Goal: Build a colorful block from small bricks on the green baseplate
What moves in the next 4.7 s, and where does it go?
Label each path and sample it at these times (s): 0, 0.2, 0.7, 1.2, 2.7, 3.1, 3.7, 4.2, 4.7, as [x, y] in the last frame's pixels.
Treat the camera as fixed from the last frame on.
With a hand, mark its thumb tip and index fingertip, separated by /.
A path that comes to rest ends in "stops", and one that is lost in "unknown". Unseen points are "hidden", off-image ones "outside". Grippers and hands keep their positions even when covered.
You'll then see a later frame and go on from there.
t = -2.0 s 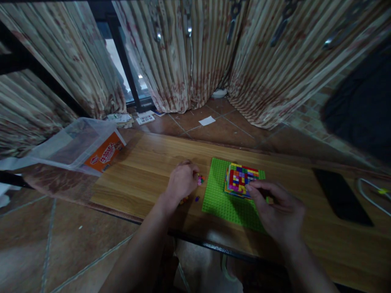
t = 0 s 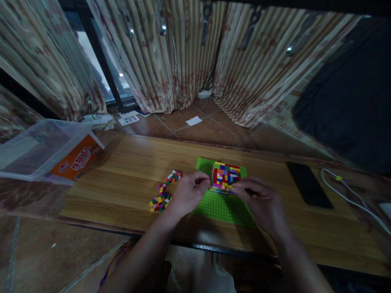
left hand: [210, 182]/[212, 185] [212, 183]/[214, 184] [214, 184]/[215, 185] [215, 183]/[217, 185] [164, 154]/[166, 159] [173, 156]/[173, 159] [185, 159]/[186, 163] [192, 162]/[192, 167] [191, 164]/[191, 167]
right hand: [235, 188]/[234, 187] [228, 190]/[227, 188] [226, 188]/[227, 190] [227, 190]/[228, 191] [183, 204]/[179, 205] [184, 203]/[181, 207] [237, 182]/[233, 181] [234, 182]/[231, 183] [231, 181]/[231, 182]

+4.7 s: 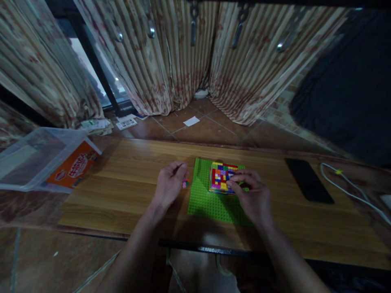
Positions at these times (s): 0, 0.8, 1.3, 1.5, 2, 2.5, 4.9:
small white brick: hidden hidden hidden hidden [201, 172] [225, 183] [230, 182]
left hand: [188, 166]/[189, 169] [174, 166]/[176, 169] [171, 176]/[177, 174] [170, 177]/[177, 176] [200, 174]/[202, 172] [224, 187]/[226, 178] unknown
right hand: [229, 181]/[230, 182] [242, 174]/[243, 176] [241, 174]/[243, 179] [240, 175]/[242, 180] [236, 181]/[235, 178] [227, 188]/[224, 185] [230, 180]/[234, 178]

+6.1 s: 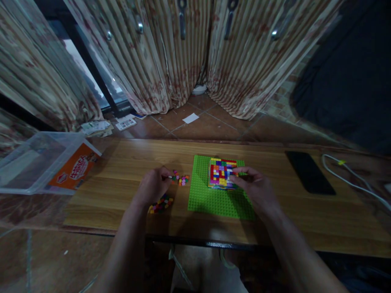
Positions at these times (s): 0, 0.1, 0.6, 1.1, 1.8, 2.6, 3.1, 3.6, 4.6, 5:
small white brick: [170, 177] [170, 176] [170, 177] [177, 168] [215, 184] [227, 181] [227, 180] [227, 180] hidden hidden
small white brick: hidden hidden hidden hidden [168, 174] hidden hidden hidden [211, 181] [223, 177]
left hand: [170, 180]/[173, 179] [170, 180]/[173, 179] [170, 180]/[171, 182] [178, 170]/[178, 170] [214, 186]/[218, 175] [172, 173]/[174, 174] [171, 175]/[175, 176] [168, 174]/[172, 176] [210, 181]/[211, 176] [211, 179]/[212, 176]
right hand: [228, 178]/[233, 172] [227, 177]/[233, 172] [230, 176]/[233, 173] [242, 168]/[242, 170] [218, 186]/[211, 185] [228, 182]/[227, 182] [228, 180]/[227, 182] [229, 181]/[228, 182] [216, 186]/[213, 181] [227, 181]/[224, 179]

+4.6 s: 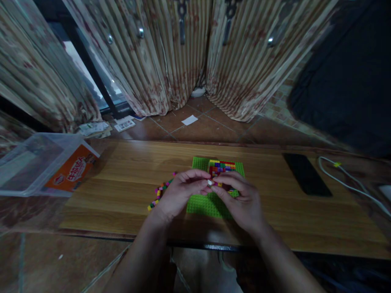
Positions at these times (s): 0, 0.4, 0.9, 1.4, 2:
small white brick: [210, 183] [222, 179] [227, 182] stops
left hand: [209, 183]/[210, 178] [210, 181]/[211, 178] [205, 178]/[205, 178] [204, 179]/[204, 178] [201, 178]/[200, 177]
right hand: [215, 187]/[212, 183] [226, 183]/[223, 181] [229, 185]/[229, 183] stops

